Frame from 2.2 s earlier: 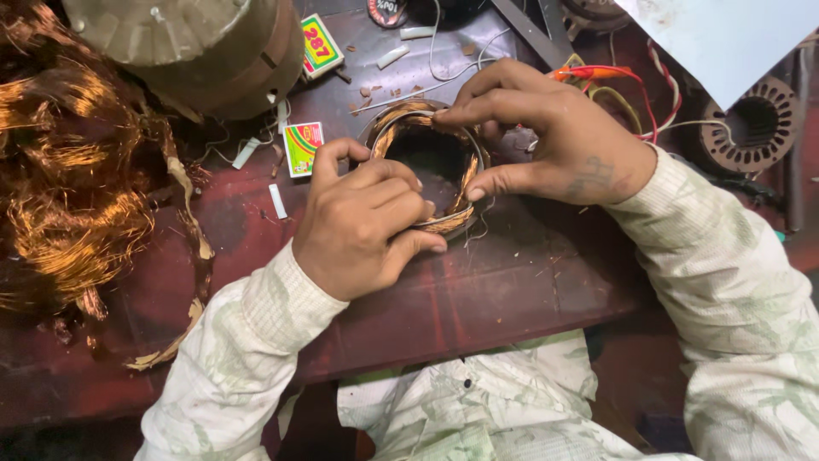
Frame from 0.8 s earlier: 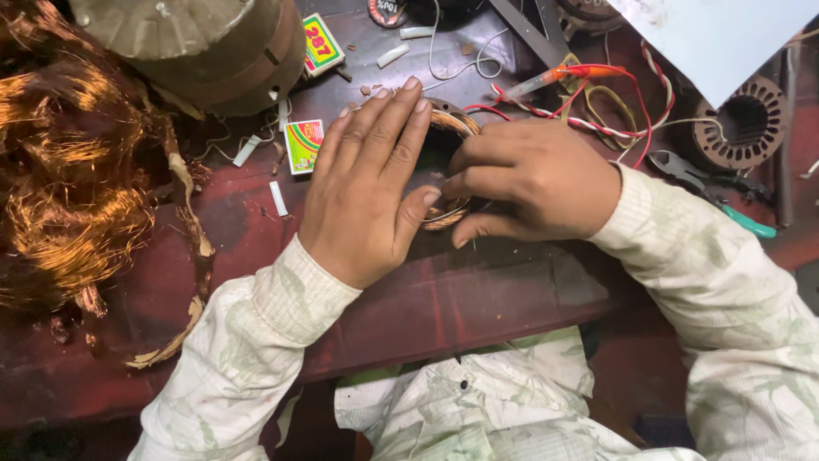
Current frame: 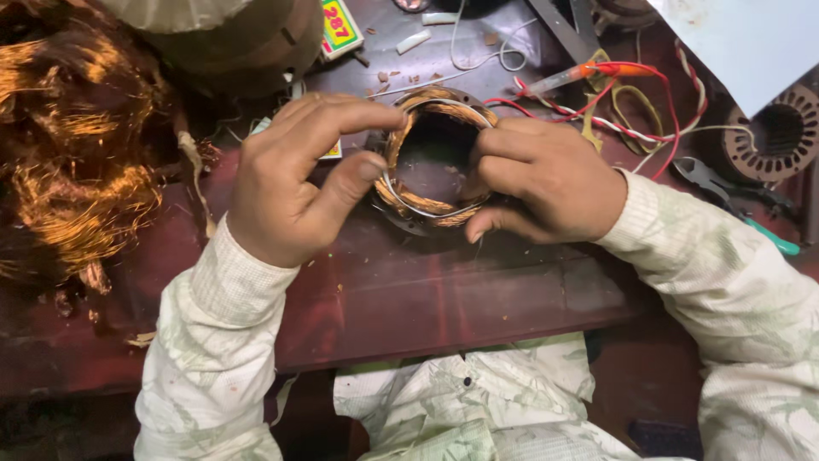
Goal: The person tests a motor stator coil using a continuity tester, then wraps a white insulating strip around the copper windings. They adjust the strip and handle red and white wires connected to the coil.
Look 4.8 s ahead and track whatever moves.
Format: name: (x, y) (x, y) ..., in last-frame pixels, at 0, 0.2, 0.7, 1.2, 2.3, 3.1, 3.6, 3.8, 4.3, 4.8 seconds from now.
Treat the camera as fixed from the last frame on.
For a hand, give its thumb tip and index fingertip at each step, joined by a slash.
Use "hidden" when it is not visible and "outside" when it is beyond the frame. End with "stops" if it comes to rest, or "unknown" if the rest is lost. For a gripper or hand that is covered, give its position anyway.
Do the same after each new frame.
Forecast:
stator with copper windings: (435, 159) (433, 157) (434, 158) (437, 159) (447, 155) (460, 160) (456, 143) (457, 143) (458, 145) (452, 143)
left hand: (387, 170)/(386, 124) (402, 237)/(358, 186) (383, 221)/(366, 203) (381, 220)/(359, 209) (466, 235)/(448, 205) (463, 246)/(480, 199) (405, 232)/(416, 185) (492, 286)/(515, 271) (397, 165)/(343, 68) (416, 141)/(334, 58)
right hand: (471, 245)/(481, 193) (471, 245)/(478, 193) (470, 245)/(477, 193) (474, 246)/(481, 194) (476, 238)/(486, 190) (546, 153)/(500, 129) (504, 216)/(485, 160) (506, 213)/(483, 155) (456, 203)/(437, 76) (448, 212)/(431, 92)

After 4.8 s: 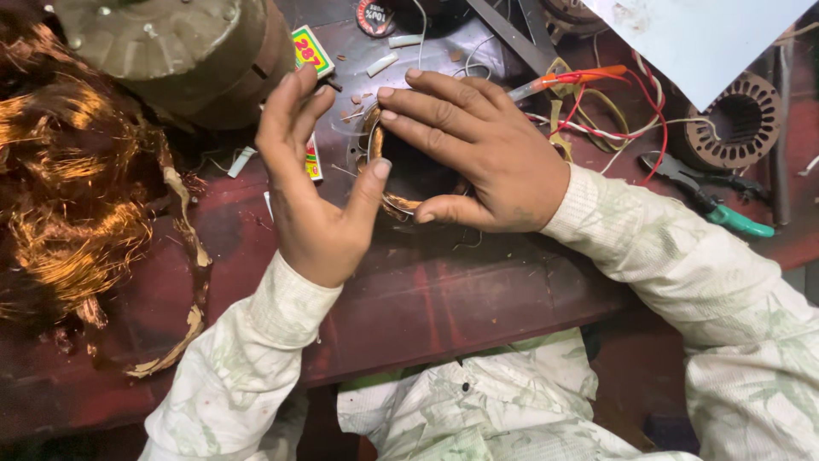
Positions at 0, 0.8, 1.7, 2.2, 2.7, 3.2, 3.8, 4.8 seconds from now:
left hand: (381, 163)/(294, 93) (373, 158)/(332, 100) (386, 176)/(343, 140) (451, 229)/(436, 198) (462, 241)/(437, 185) (386, 231)/(403, 187) (457, 220)/(443, 199) (415, 180)/(382, 102)
right hand: (419, 226)/(391, 116) (438, 227)/(418, 69) (469, 233)/(437, 168) (468, 226)/(451, 187) (488, 227)/(462, 156) (486, 220)/(447, 166) (470, 219)/(460, 186) (467, 125)/(457, 101)

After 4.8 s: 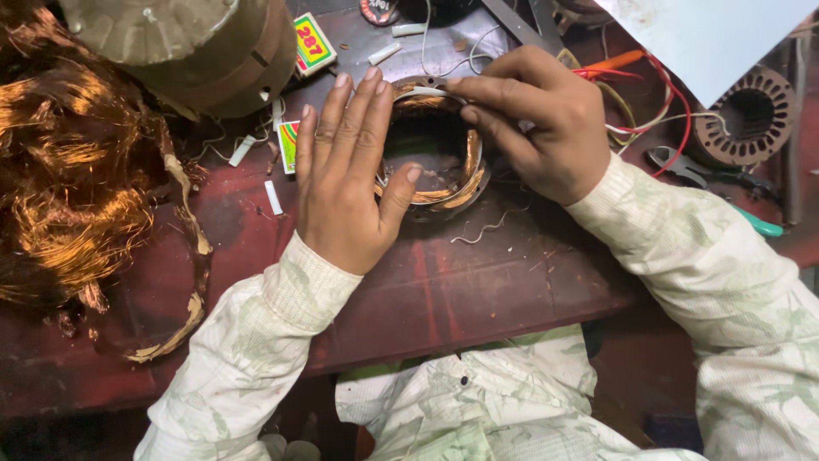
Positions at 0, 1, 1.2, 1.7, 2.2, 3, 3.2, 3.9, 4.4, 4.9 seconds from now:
left hand: (417, 166)/(384, 86) (344, 145)/(324, 71) (316, 124)/(306, 75) (342, 122)/(332, 73) (287, 101)/(287, 61) (263, 95)/(302, 70) (271, 91)/(314, 95) (315, 112)/(338, 99) (344, 150)/(341, 112) (360, 198)/(366, 116)
right hand: (471, 111)/(461, 85) (488, 89)/(477, 60) (500, 80)/(487, 50) (501, 111)/(478, 62) (522, 112)/(492, 32) (523, 75)/(500, 32) (540, 50)/outside (527, 59)/(499, 24) (505, 174)/(474, 170) (491, 251)/(473, 228)

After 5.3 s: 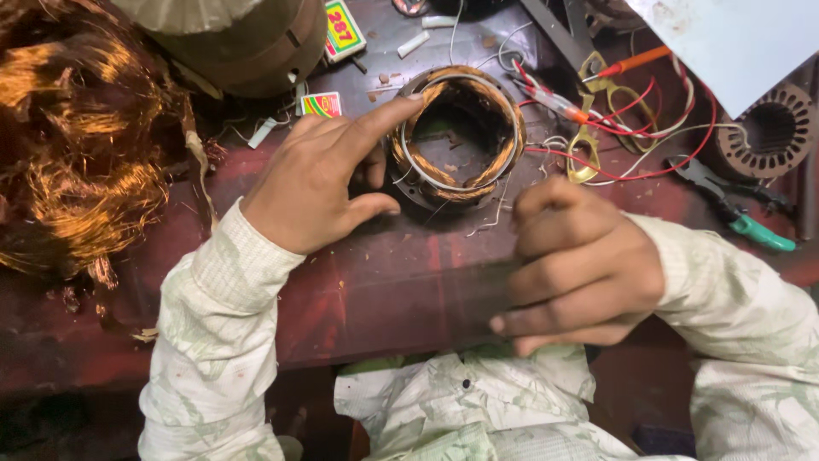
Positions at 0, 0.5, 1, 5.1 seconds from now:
stator with copper windings: (456, 138) (459, 135) (458, 133) (532, 135)
left hand: (394, 213)/(410, 102) (408, 240)/(439, 122) (412, 240)/(455, 158) (407, 198)/(408, 150)
right hand: (518, 341)/(501, 311) (499, 206)/(496, 185) (492, 187)/(492, 164) unknown

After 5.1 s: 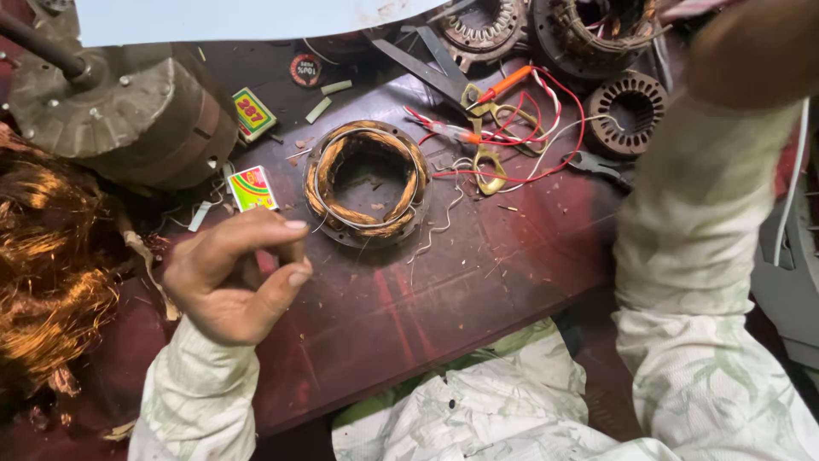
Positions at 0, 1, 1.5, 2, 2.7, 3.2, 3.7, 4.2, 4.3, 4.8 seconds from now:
red and white twisted wire: hidden (331, 99) (78, 71) (143, 159) (395, 157) (311, 36) (360, 82) (375, 60) (326, 124) (377, 109)
left hand: (307, 258)/(294, 220) (205, 129)/(275, 85) outside/(77, 73) (61, 70)/(130, 50) (376, 235)/(373, 182) (312, 141)/(340, 104) (293, 111)/(321, 59) (349, 118)/(359, 77) (385, 125)/(401, 92) (363, 125)/(357, 114)

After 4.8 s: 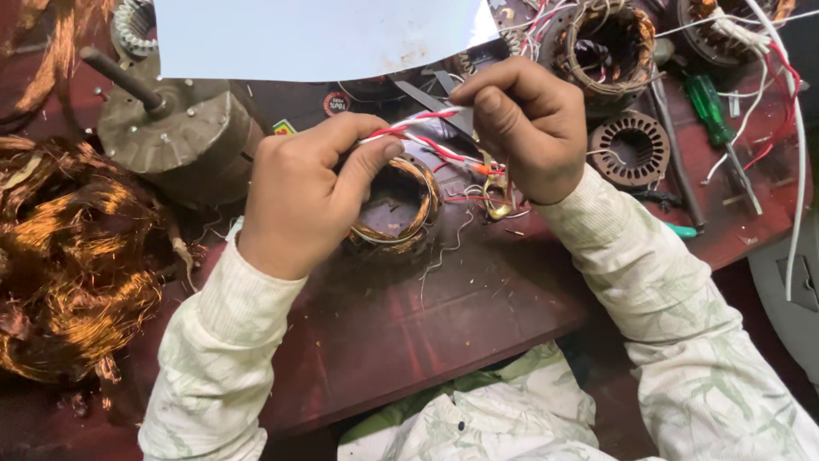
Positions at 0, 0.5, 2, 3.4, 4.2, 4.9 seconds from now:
red and white twisted wire: (403, 127) (410, 114) (423, 149) (331, 91) (343, 93) (361, 114)
green-handled pliers: (660, 210) (660, 210) (660, 210) (425, 149) (490, 107) (433, 171)
left hand: (390, 138)/(385, 130) (393, 114)/(389, 113) (402, 156)/(404, 152) (312, 114)/(305, 100) (339, 108)/(315, 89) (341, 123)/(351, 107)
right hand: (487, 95)/(465, 95) (450, 135)/(440, 101) (768, 117)/(782, 107) (417, 196)/(405, 180) (470, 160)/(442, 131) (449, 199)/(430, 165)

